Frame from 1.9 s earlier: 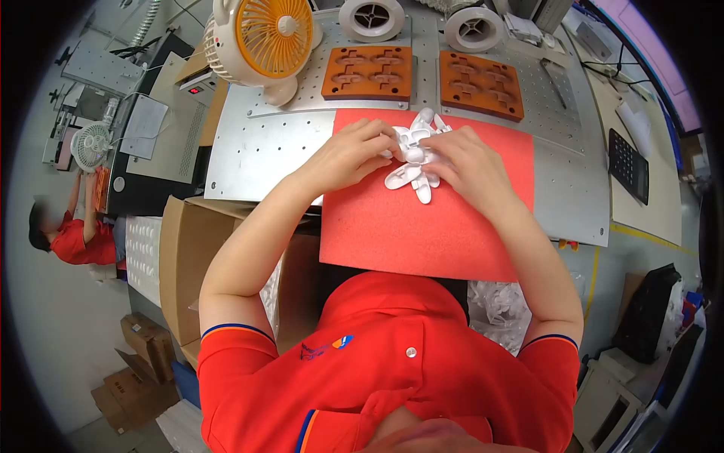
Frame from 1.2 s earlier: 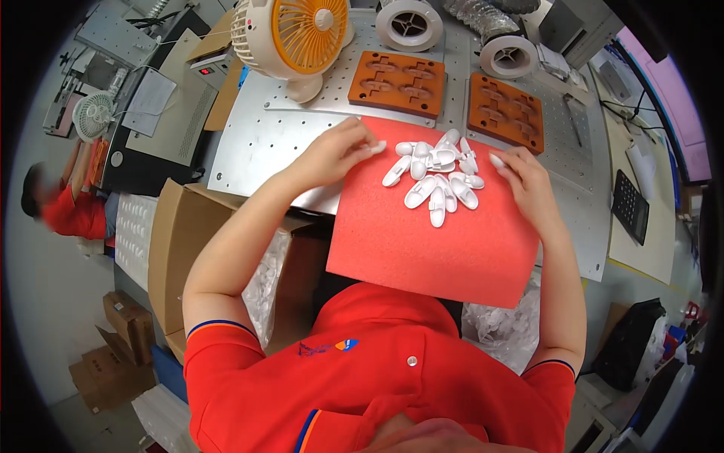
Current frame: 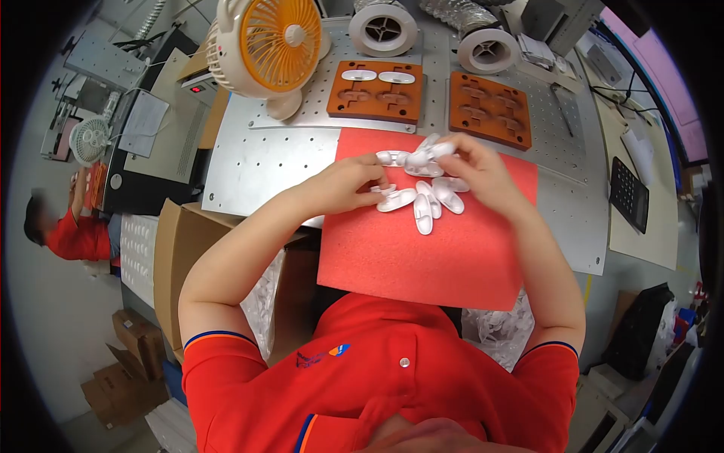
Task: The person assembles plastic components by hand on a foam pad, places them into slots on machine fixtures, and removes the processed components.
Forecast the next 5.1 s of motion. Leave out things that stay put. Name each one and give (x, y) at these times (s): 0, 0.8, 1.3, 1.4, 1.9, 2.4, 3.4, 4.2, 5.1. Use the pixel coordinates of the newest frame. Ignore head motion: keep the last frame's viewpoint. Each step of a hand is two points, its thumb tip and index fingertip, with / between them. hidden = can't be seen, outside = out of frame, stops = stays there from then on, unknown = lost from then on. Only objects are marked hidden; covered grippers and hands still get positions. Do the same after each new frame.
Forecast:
white oval plastic shell: (384, 189) (483, 94) (474, 91) stops
white oval plastic shell: (441, 149) (506, 100) stops
white oval plastic shell: hidden hidden (393, 155) (394, 160) (362, 95) (354, 95) stops
white oval plastic shell: hidden hidden (445, 164) (454, 163) (467, 109) (475, 111) stops
white oval plastic shell: hidden hidden hidden hidden hidden (406, 169) (393, 97) stops
white oval plastic shell: hidden hidden hidden hidden hidden (427, 155) (475, 159) (510, 122) (510, 122)
left hand: (384, 199)/(381, 189) (461, 107)/(480, 91) (388, 164)/(397, 150) (384, 166)/(393, 153) (348, 113)/(361, 97) (399, 180)/(404, 165) (427, 147)/(435, 118) (427, 157)/(437, 136) (433, 174)/(441, 149)
right hand: (441, 159)/(438, 155) (510, 120)/(503, 102) (464, 173)/(456, 167) (466, 172)/(461, 165) (481, 122)/(472, 110) (447, 174)/(438, 169) (469, 159)/(476, 146) (499, 150)/(497, 130) (423, 208)/(437, 164)

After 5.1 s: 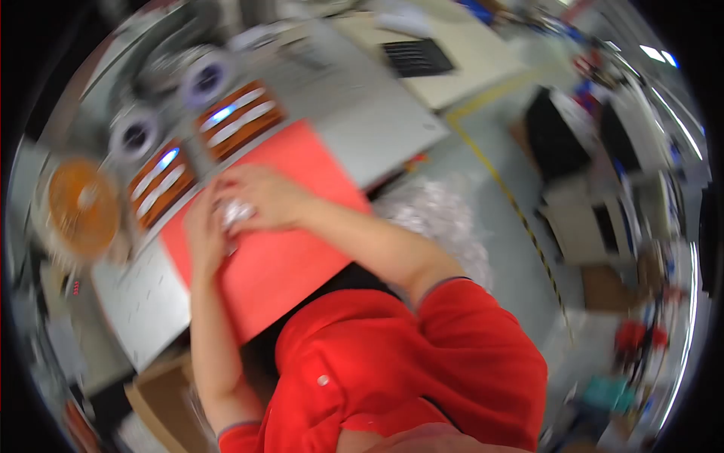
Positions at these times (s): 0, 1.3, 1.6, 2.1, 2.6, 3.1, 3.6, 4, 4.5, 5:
handful of white plastic shells: hidden hidden hidden hidden hidden hidden (242, 368) (224, 420) (168, 330) (241, 198)
left hand: (221, 205)/(218, 182) (187, 204)/(193, 179) (182, 248)/(178, 214) (211, 411)/(223, 408) (246, 362)/(236, 348) (245, 356)/(233, 346) (247, 368)/(232, 361) (223, 416)/(217, 405) (181, 344)/(168, 326) (245, 223)/(234, 190)
right hand: (236, 234)/(216, 197) (210, 235)/(200, 213) (209, 235)/(206, 222) (205, 231)/(191, 220) (208, 224)/(198, 213) (208, 220)/(201, 213) (207, 223)/(200, 216) (208, 221)/(201, 213) (205, 229)/(182, 200) (243, 213)/(226, 179)

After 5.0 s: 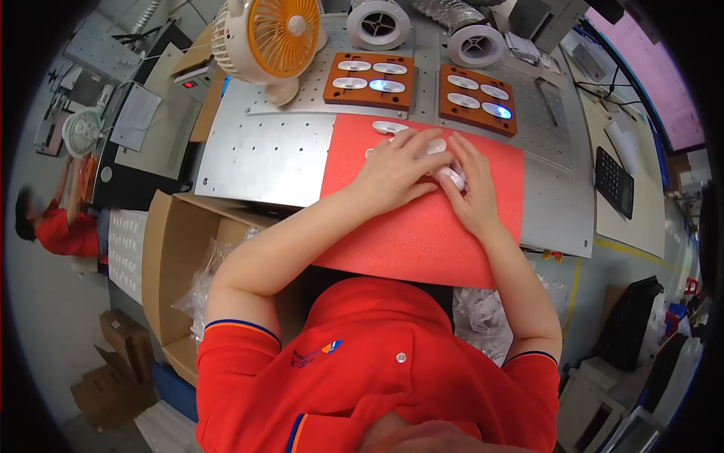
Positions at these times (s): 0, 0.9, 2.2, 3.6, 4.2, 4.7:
bunch of white plastic shells: hidden hidden (377, 74) (501, 319) hidden hidden
left hand: (430, 185)/(450, 156) (348, 81)/(356, 78) (371, 86)/(377, 71) (514, 326)/(511, 326) (457, 326)/(466, 325) (387, 209)/(401, 210)
right hand: (439, 178)/(450, 141) (455, 91)/(456, 85) (497, 112)/(488, 97) (517, 299)/(506, 292) (526, 293)/(532, 289) (491, 181)/(482, 177)

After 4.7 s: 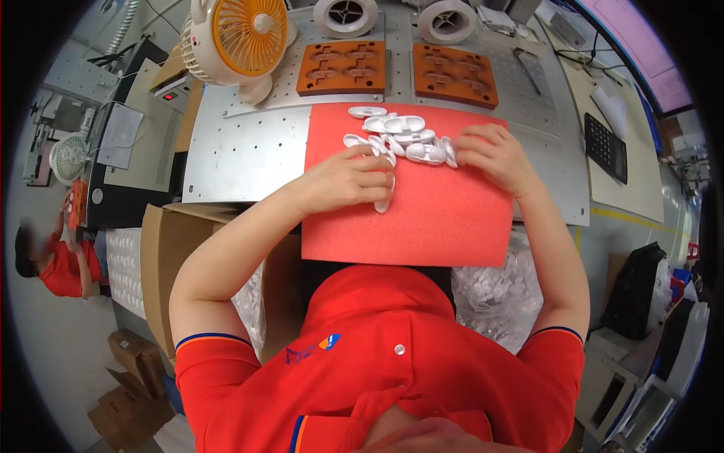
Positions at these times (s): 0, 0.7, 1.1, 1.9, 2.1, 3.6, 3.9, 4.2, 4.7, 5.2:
white oval plastic shell: (384, 196) (335, 54) (326, 55) stops
white oval plastic shell: (449, 148) (353, 51) (361, 54) stops
white oval plastic shell: hidden hidden hidden hidden hidden (426, 70) (431, 73) (434, 75) (440, 77) (440, 77)
white oval plastic shell: hidden hidden hidden hidden hidden hidden hidden hidden (338, 122) (369, 71)
white oval plastic shell: hidden hidden hidden hidden hidden hidden hidden hidden (368, 127) (472, 82)
left hand: (370, 194)/(385, 193) (323, 63)/(332, 54) (317, 75)/(332, 55) (442, 62)/(446, 58) (437, 74)/(445, 64) (325, 79)/(335, 69) (318, 89)/(336, 71) (370, 134)/(389, 131) (332, 133)/(335, 124) (366, 86)/(369, 76)
right hand: (475, 155)/(466, 151) (362, 57)/(356, 49) (387, 87)/(376, 78) (470, 67)/(467, 60) (475, 77)/(469, 64) (435, 77)/(425, 66) (447, 95)/(431, 73) (443, 94)/(429, 73) (388, 130)/(370, 125) (486, 93)/(478, 82)

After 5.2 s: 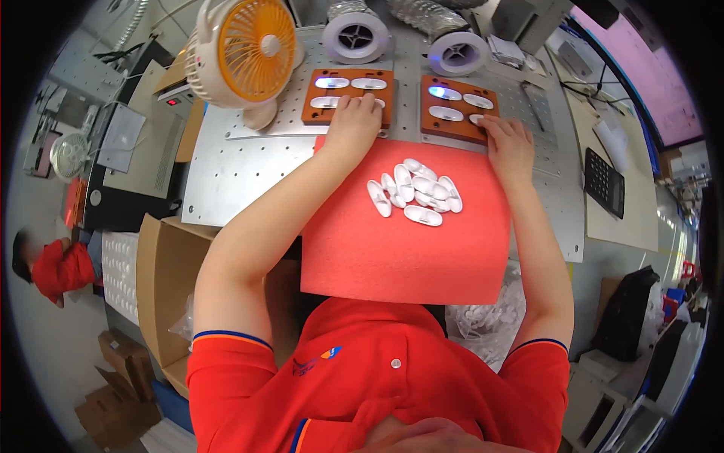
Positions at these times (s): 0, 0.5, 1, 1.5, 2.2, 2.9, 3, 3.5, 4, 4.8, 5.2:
left hand: (372, 120)/(375, 108) (410, 213)/(427, 154) (397, 208)/(411, 148) (397, 198)/(407, 150) (399, 196)/(405, 165) (401, 195)/(400, 146) (393, 175)/(394, 144) (381, 162)/(390, 146) (381, 162)/(390, 148) (375, 163)/(386, 151) (380, 165)/(387, 153)
right hand: (492, 132)/(484, 121) (432, 201)/(436, 166) (386, 179)/(393, 163) (395, 174)/(398, 163) (424, 409)/(417, 429) (337, 448)/(361, 441) (302, 436)/(297, 427) (377, 442)/(356, 442) (347, 452)/outside (387, 189)/(399, 157) (391, 188)/(399, 160)

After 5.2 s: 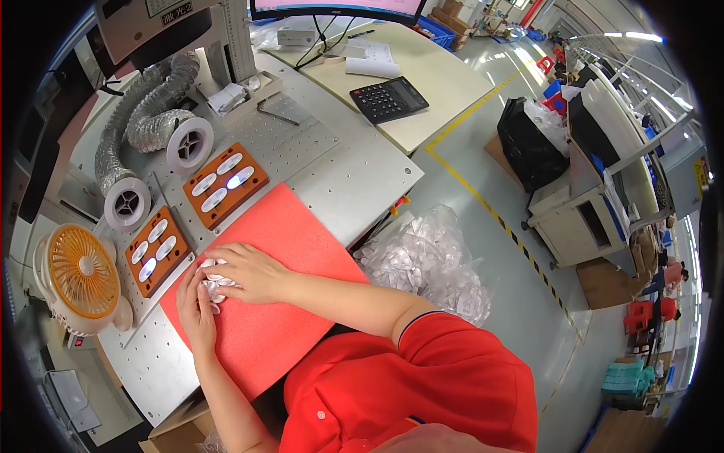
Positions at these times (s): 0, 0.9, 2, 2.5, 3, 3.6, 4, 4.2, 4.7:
white oval plastic shell: (139, 251) (139, 251) (139, 251) (142, 247) (134, 265) hidden hidden hidden hidden
white oval plastic shell: (204, 183) (204, 183) (204, 183) (204, 202) (206, 222) hidden hidden hidden hidden
bunch of white plastic shells: hidden hidden hidden hidden hidden (162, 245) (159, 223) (153, 215) (337, 196)
left hand: (202, 285)/(201, 271) (203, 287)/(200, 273) (147, 276)/(145, 265) (141, 257)/(141, 243) (142, 271)/(133, 267) (161, 249)/(152, 241) (155, 233)/(151, 215) (157, 228)/(144, 212) (344, 224)/(323, 201)
right hand: (221, 293)/(208, 269) (223, 290)/(207, 270) (200, 236)/(202, 233) (196, 186)/(193, 183) (216, 223)/(206, 217) (238, 175)/(230, 172) (231, 161)/(220, 158) (228, 166)/(217, 159) (363, 189)/(337, 185)

